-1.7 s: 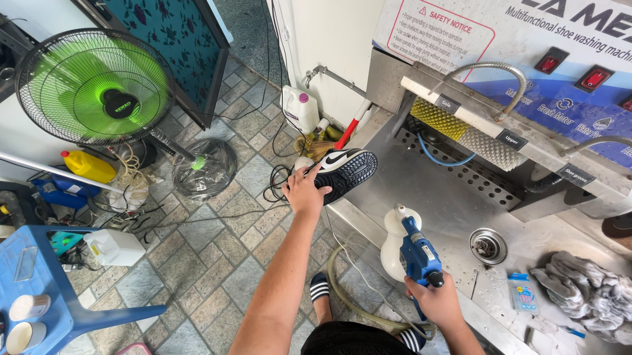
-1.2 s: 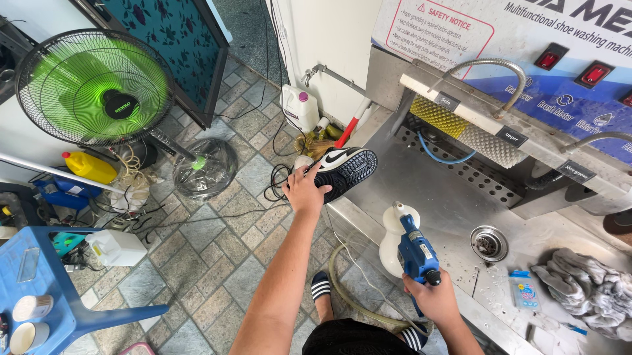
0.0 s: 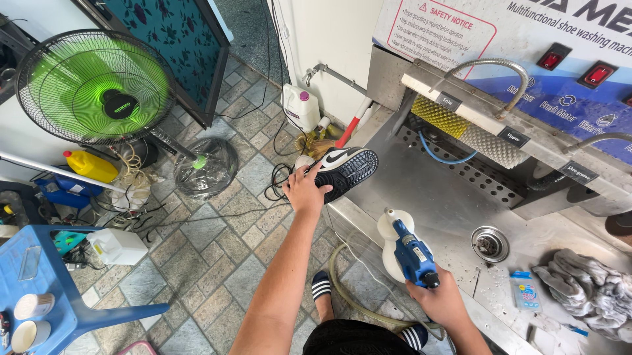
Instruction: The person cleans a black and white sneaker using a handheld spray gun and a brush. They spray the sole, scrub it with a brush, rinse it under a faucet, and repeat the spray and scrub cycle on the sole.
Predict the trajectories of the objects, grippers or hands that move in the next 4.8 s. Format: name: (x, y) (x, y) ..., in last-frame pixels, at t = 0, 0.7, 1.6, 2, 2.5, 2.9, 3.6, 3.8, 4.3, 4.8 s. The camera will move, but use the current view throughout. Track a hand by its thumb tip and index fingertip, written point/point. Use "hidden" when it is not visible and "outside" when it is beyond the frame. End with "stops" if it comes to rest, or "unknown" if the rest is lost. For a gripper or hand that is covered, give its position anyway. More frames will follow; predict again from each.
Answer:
blue spray gun with white bottle: (409, 251) (405, 250) (398, 252) (404, 250) (408, 254) (408, 256) (421, 253) (422, 253) (413, 253) (405, 254)
left hand: (331, 190)/(319, 164) (331, 189)/(319, 163) (331, 188)/(319, 163) (331, 189)/(320, 162) (332, 189)/(320, 163) (331, 189)/(320, 163) (331, 189)/(318, 163) (321, 191)/(317, 167) (323, 182)/(319, 164) (322, 181)/(318, 163)
right hand: (408, 282)/(411, 276) (406, 281)/(409, 274) (400, 283)/(403, 272) (406, 282)/(409, 274) (409, 286)/(413, 279) (411, 289)/(414, 280) (422, 286)/(427, 283) (422, 287)/(426, 285) (414, 285)/(419, 281) (410, 288)/(414, 281)

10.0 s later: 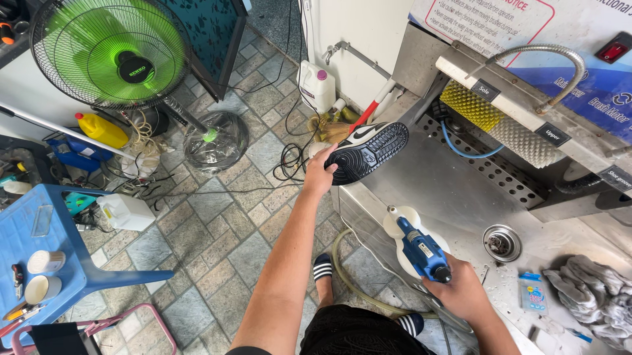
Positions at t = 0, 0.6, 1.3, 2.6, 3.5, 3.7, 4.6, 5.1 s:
blue spray gun with white bottle: (420, 248) (419, 246) (416, 243) (414, 247) (412, 245) (413, 245) (410, 239) (405, 236)
right hand: (425, 279)/(428, 263) (422, 279)/(425, 264) (419, 276)/(423, 261) (421, 279)/(423, 265) (418, 276)/(419, 260) (418, 277)/(418, 260) (413, 271)/(415, 258) (409, 267)/(411, 253)

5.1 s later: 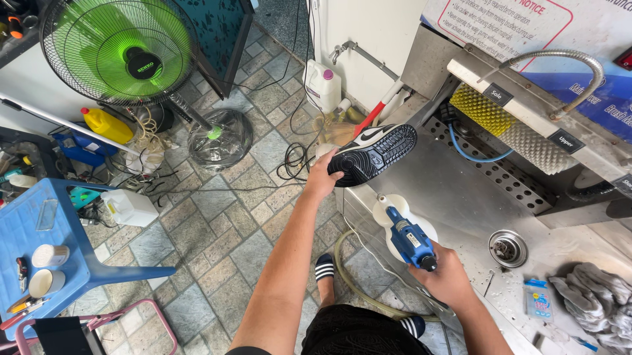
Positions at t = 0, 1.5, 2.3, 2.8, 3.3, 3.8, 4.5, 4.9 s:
blue spray gun with white bottle: (408, 237) (419, 243) (416, 243) (407, 236) (405, 233) (402, 232) (407, 230) (414, 234)
right hand: (411, 268)/(414, 253) (424, 277)/(428, 260) (420, 275)/(421, 259) (411, 266)/(412, 251) (410, 264)/(409, 251) (409, 263)/(409, 250) (408, 263)/(411, 251) (416, 268)/(419, 257)

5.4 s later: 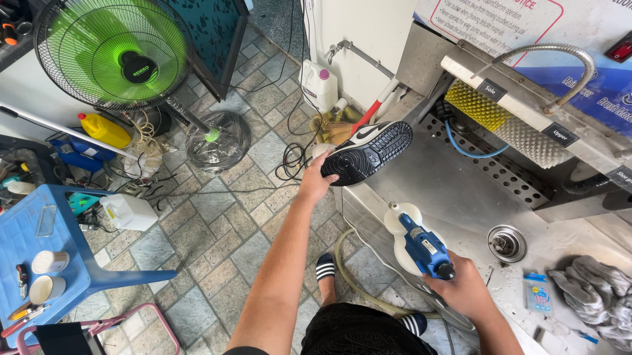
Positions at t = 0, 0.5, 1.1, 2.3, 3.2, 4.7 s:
black and white sneaker: (366, 152) (363, 151) (282, 157) (376, 301) outside outside
blue spray gun with white bottle: (421, 244) (424, 246) (399, 193) (367, 194) hidden hidden
left hand: (338, 178)/(330, 149) (333, 174)/(327, 149) (267, 171)/(258, 154) (385, 316)/(399, 296) outside outside
right hand: (426, 278)/(430, 263) (425, 279)/(429, 266) (393, 218)/(395, 207) (372, 328)/(393, 292) outside outside

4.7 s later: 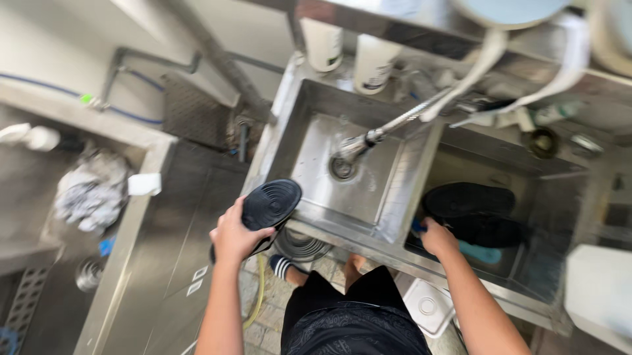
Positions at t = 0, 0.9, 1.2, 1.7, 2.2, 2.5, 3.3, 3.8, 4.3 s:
black and white sneaker: (262, 212) (320, 195) (323, 195) (323, 192) (322, 194) (318, 195) (324, 192) stops
blue scrub brush: (419, 226) (348, 186) (338, 186) (358, 177) (362, 174) (334, 182) (361, 179) (335, 181) (349, 178)
left hand: (273, 234)/(244, 198) (332, 220)/(306, 180) (332, 217)/(308, 174) (334, 212)/(306, 172) (328, 227)/(303, 178) (331, 220)/(301, 176) (331, 222)/(305, 174) (333, 221)/(307, 172) (329, 220)/(301, 172)
right hand: (421, 234)/(425, 226) (354, 199)/(361, 185) (348, 191)/(355, 177) (355, 188)/(362, 175) (358, 182)/(360, 184) (335, 186)/(346, 180) (348, 187)/(355, 187) (338, 186)/(350, 180) (342, 187)/(350, 183)

